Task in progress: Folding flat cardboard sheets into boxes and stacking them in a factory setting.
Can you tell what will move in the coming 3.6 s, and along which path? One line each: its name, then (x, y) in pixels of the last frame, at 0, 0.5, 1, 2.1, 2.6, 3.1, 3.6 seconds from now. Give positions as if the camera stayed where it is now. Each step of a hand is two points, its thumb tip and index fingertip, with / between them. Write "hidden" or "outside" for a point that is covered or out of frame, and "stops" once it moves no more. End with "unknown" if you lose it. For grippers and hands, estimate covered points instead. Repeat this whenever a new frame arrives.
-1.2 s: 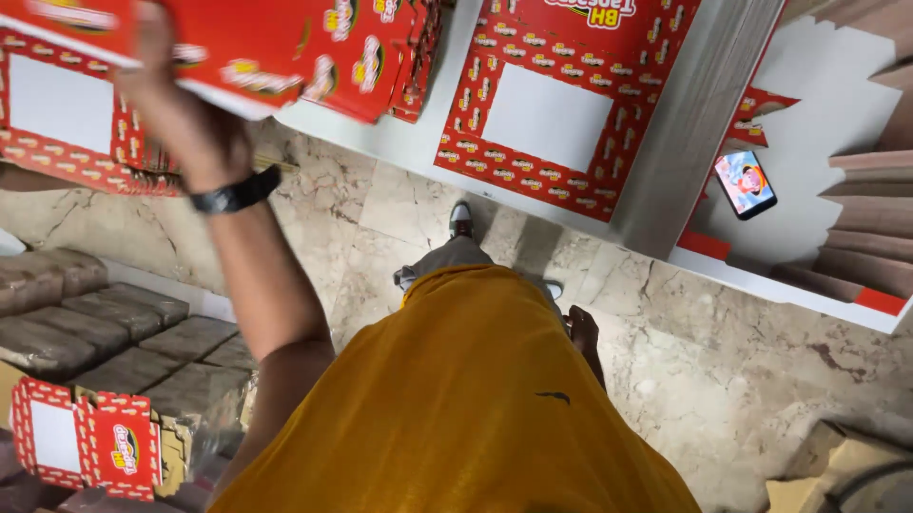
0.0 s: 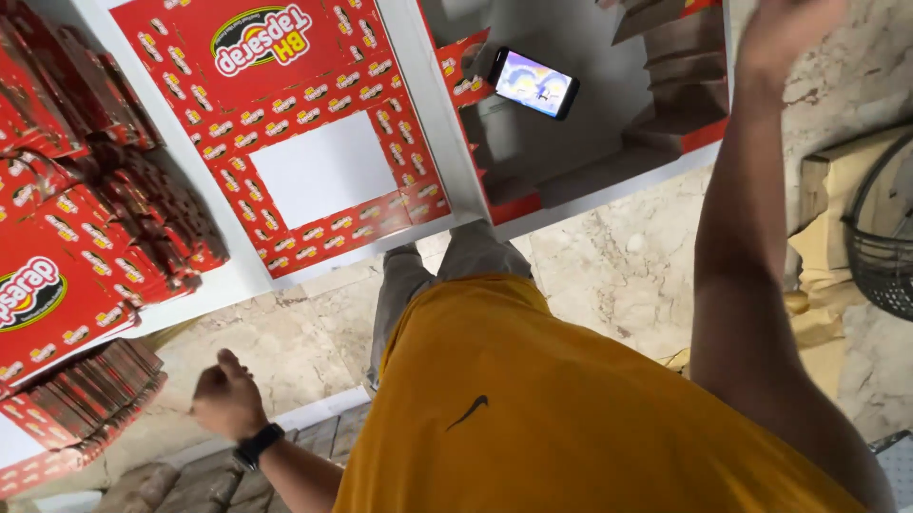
left hand: (214, 354)/(235, 372) (289, 406)/(313, 413) (297, 338)/(289, 336) (275, 281)/(260, 275) (272, 284)/(256, 279) (267, 285)/(254, 280) (259, 286)/(261, 283)

